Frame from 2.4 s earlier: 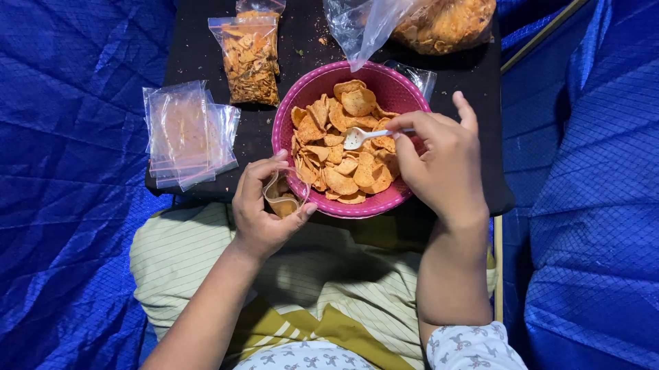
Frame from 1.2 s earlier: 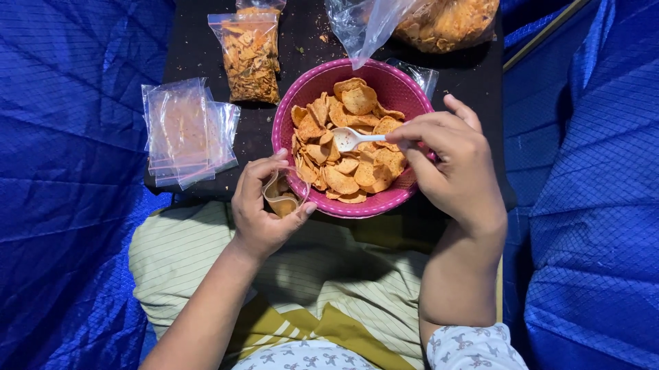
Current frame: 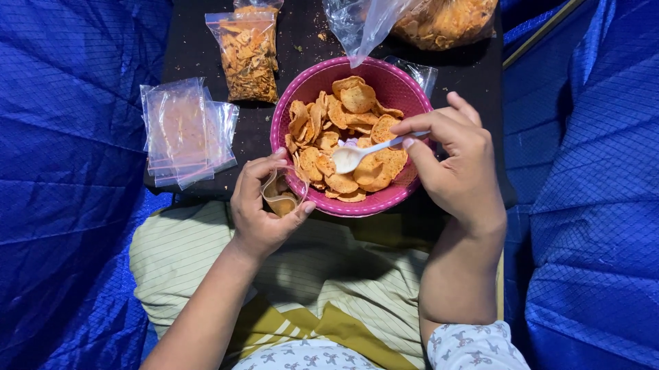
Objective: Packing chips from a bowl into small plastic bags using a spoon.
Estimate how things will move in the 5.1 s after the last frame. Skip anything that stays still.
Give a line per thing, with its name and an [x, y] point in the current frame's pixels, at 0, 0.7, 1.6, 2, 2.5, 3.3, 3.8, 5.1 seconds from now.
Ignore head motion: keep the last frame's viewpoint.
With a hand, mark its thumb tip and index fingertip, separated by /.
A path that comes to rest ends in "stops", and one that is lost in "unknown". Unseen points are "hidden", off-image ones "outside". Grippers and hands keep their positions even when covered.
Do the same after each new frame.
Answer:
white plastic spoon: [368, 151] [356, 145] [306, 203] [294, 291] outside outside outside outside
small open zip bag with some chips: [284, 192] [283, 193] [274, 206] [279, 259] [276, 348] outside outside outside
left hand: [314, 204]/[284, 165] [313, 205]/[283, 165] [303, 215]/[270, 178] [310, 283]/[284, 231] outside/[283, 318] outside outside outside
right hand: [407, 139]/[395, 134] [400, 135]/[387, 133] [332, 205]/[328, 194] [327, 289]/[318, 290] outside outside outside outside

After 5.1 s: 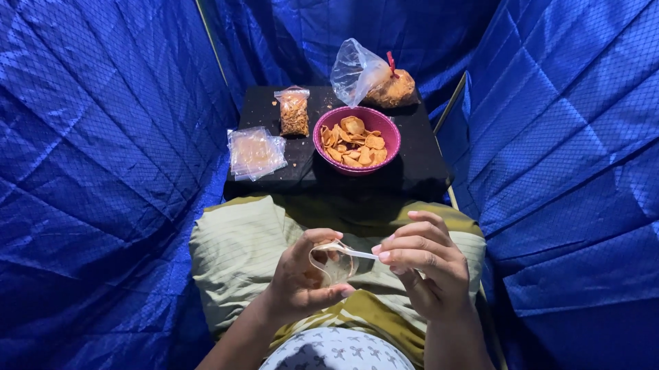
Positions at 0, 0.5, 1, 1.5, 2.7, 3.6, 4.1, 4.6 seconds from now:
white plastic spoon: [356, 253] [356, 255] [352, 244] [346, 235] [354, 256] [336, 235] [337, 189] [350, 131]
small open zip bag with some chips: [332, 264] [329, 262] [330, 253] [323, 248] [336, 250] [316, 235] [316, 207] [331, 154]
left hand: [351, 292]/[339, 241] [347, 290]/[335, 239] [344, 279]/[335, 233] [343, 276]/[329, 222] [354, 276]/[341, 240] [330, 263]/[325, 227] [333, 221]/[328, 200] [350, 169]/[334, 143]
right hand: [397, 266]/[381, 260] [401, 267]/[385, 264] [392, 254]/[382, 253] [382, 247]/[371, 244] [382, 260]/[370, 255] [365, 228]/[357, 229] [366, 187]/[358, 190] [374, 132]/[368, 133]

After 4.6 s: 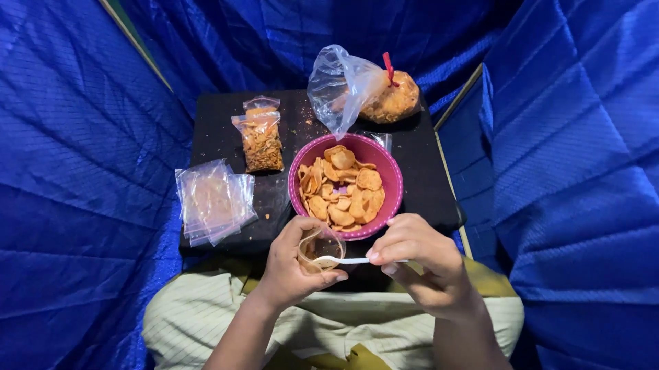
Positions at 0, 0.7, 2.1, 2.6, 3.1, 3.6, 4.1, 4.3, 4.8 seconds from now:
white plastic spoon: [347, 261] [353, 177] [361, 296] [396, 198] [388, 181] [377, 187] [354, 195] [344, 196] [344, 191]
small open zip bag with some chips: [320, 250] [285, 201] [308, 274] [296, 223] [288, 204] [288, 202] [285, 203] stops
left hand: [347, 276]/[324, 229] [313, 214]/[283, 184] [345, 300]/[307, 248] [329, 239]/[295, 204] [319, 227]/[288, 182] [314, 220]/[289, 182] [311, 221]/[287, 183] [310, 223]/[288, 184] [310, 227]/[288, 186]
right hand: [384, 266]/[375, 264] [383, 183]/[380, 179] [405, 311]/[395, 304] [412, 197]/[411, 198] [392, 177]/[392, 175] [388, 181]/[383, 181] [371, 195]/[368, 196] [354, 196]/[353, 196] [355, 188]/[354, 189]

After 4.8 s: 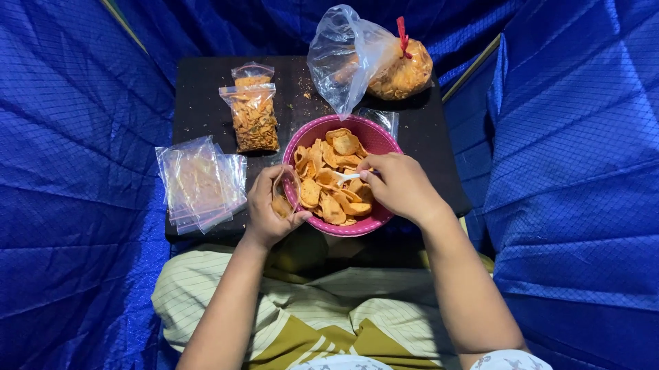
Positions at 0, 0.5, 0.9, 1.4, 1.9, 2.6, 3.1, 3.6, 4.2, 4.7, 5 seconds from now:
white plastic spoon: [350, 177] [369, 174] [357, 177] [325, 173] [328, 176] [329, 158] [328, 158] [326, 158] [325, 172] [333, 168] [316, 172]
small open zip bag with some chips: [284, 194] [283, 195] [282, 192] [283, 192] [283, 191] [281, 186] [273, 171] [279, 180] stops
left hand: [313, 216]/[288, 170] [309, 216]/[287, 167] [309, 212]/[286, 165] [311, 212]/[288, 164] [311, 211]/[286, 165] [306, 216]/[282, 160] [301, 195]/[280, 143] [304, 206]/[277, 155] stops
right hand: [363, 174]/[361, 174] [389, 173]/[389, 175] [381, 190]/[383, 183] [350, 182]/[347, 172] [351, 179]/[347, 176] [348, 173]/[343, 168] [346, 175]/[343, 172] [347, 174]/[344, 166] [346, 180]/[341, 177] [354, 177]/[347, 174] [341, 182]/[333, 177]

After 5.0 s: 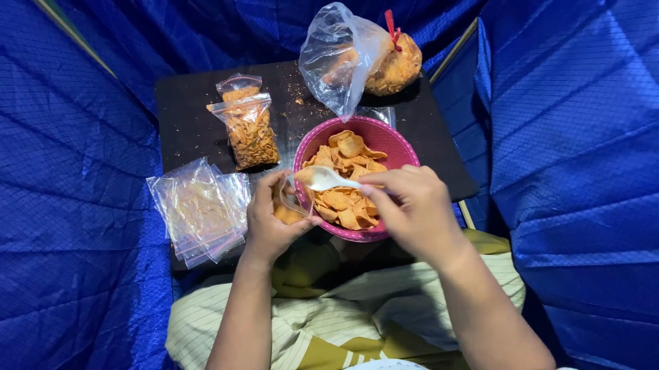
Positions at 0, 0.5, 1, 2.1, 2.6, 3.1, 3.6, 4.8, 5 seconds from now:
white plastic spoon: [337, 181] [409, 167] [398, 172] [356, 185] [345, 184] [359, 173] [366, 169] [394, 163] [409, 174]
right hand: [365, 188]/[356, 183] [426, 176]/[426, 172] [412, 175]/[414, 180] [368, 188]/[364, 184] [358, 180]/[357, 181] [380, 174]/[378, 173] [390, 171]/[388, 172] [411, 169]/[409, 170] [420, 177]/[426, 179]

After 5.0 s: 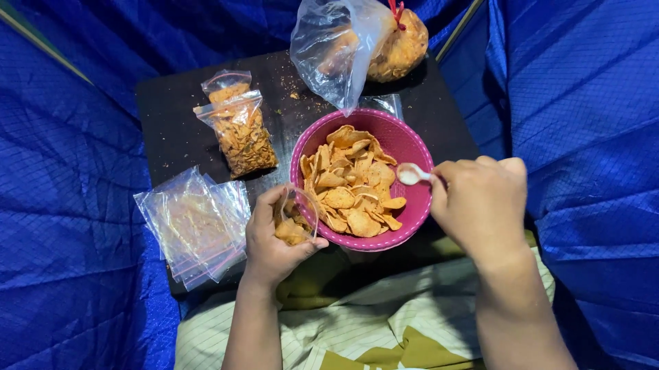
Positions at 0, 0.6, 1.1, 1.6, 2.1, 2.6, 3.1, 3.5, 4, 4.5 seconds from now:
white plastic spoon: [419, 175] [383, 190] [351, 186] [345, 184] [373, 172] [417, 186] [388, 190] [422, 194] [414, 212] [407, 183]
right hand: [432, 178]/[439, 180] [387, 192]/[382, 189] [371, 185]/[363, 186] [371, 181]/[361, 180] [399, 172]/[391, 172] [439, 182]/[439, 182] [404, 194]/[403, 191] [445, 199]/[443, 193] [433, 206]/[430, 206] [417, 165]/[415, 162]

